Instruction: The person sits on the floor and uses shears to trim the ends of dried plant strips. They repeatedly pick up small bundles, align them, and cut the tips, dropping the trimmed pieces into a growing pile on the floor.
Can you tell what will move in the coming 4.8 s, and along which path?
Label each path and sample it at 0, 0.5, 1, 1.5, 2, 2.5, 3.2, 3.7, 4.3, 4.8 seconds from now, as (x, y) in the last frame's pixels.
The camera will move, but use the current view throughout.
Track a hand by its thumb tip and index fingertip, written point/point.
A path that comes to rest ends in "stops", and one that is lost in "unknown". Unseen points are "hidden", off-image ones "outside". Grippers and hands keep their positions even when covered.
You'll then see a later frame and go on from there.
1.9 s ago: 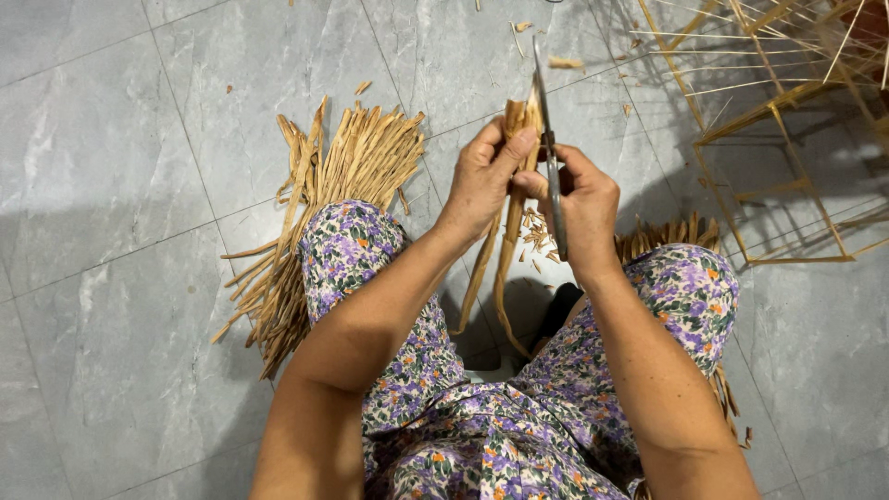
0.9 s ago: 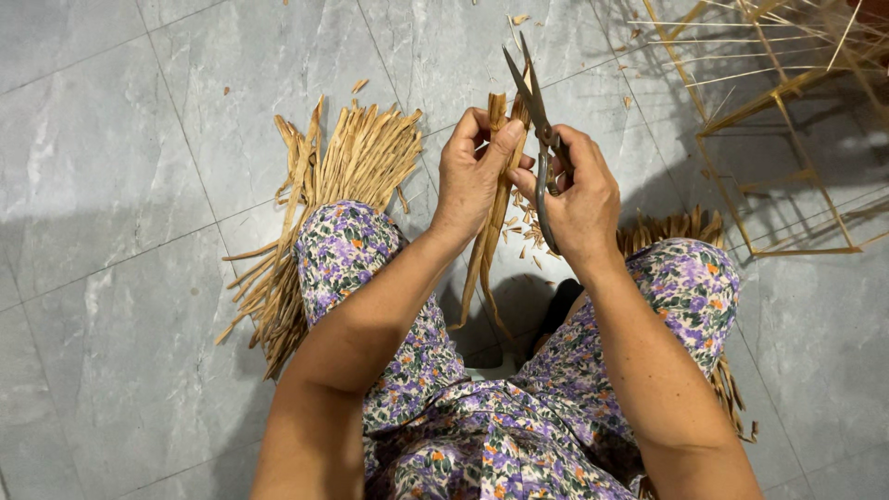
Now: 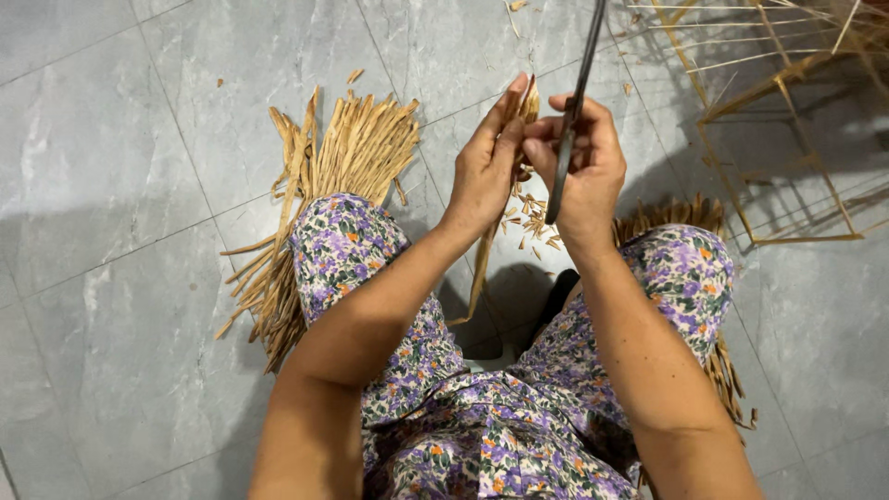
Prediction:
dark metal shears: (572, 111) (610, 91) (621, 93) (537, 133) (536, 132) (559, 123) (569, 128) (559, 127) (547, 137) (541, 137)
small bunch of dried plant strips: (500, 194) (511, 198) (504, 197) (499, 183) (506, 187) (501, 184) (408, 139) hidden hidden hidden
left hand: (517, 123)/(517, 82) (545, 138)/(545, 108) (542, 147)/(544, 134) (511, 120)/(506, 112) (514, 123)/(510, 115) (512, 122)/(509, 110) (342, 54)/(352, 56) unknown
right hand: (526, 141)/(559, 102) (558, 126)/(583, 90) (570, 118)/(600, 83) (500, 174)/(539, 129) (500, 169)/(532, 133) (514, 155)/(548, 121) (531, 152)/(558, 115) (524, 162)/(551, 128) (519, 174)/(538, 134) (514, 173)/(533, 134)

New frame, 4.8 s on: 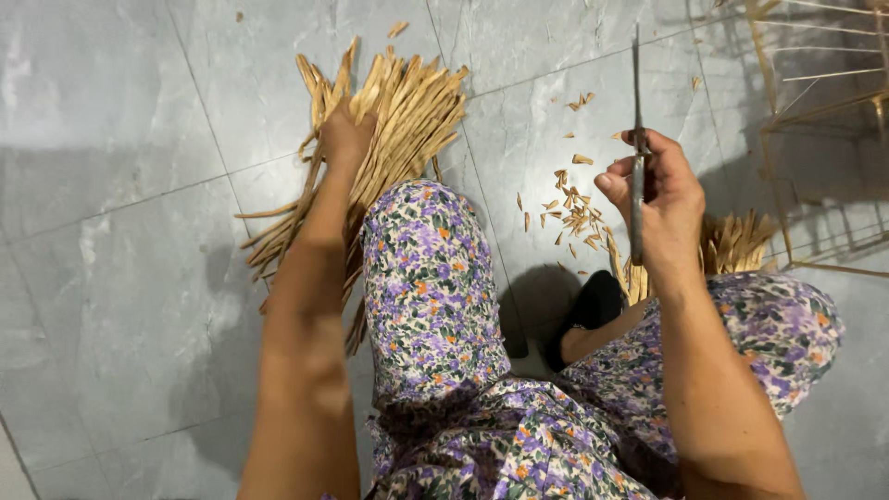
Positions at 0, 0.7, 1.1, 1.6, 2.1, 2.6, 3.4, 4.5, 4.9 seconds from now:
dark metal shears: (639, 144) (660, 138) (671, 142) (659, 141) (690, 132) (645, 123) hidden (810, 268) (858, 232)
small bunch of dried plant strips: hidden (575, 167) (594, 183) (586, 194) (582, 164) (597, 182) (795, 211) hidden hidden
left hand: (379, 105)/(355, 88) (619, 111)/(603, 96) (640, 142)/(623, 134) (639, 139)/(621, 134) (616, 115)/(623, 106) (619, 96)/(639, 74) (617, 83)/(648, 48) unknown
right hand: (598, 181)/(628, 139) (605, 190)/(661, 122) (617, 193)/(669, 128) (612, 182)/(652, 135) (624, 165)/(662, 125) (608, 167)/(647, 124) outside (847, 239)/(840, 246) (769, 234)/(784, 190)

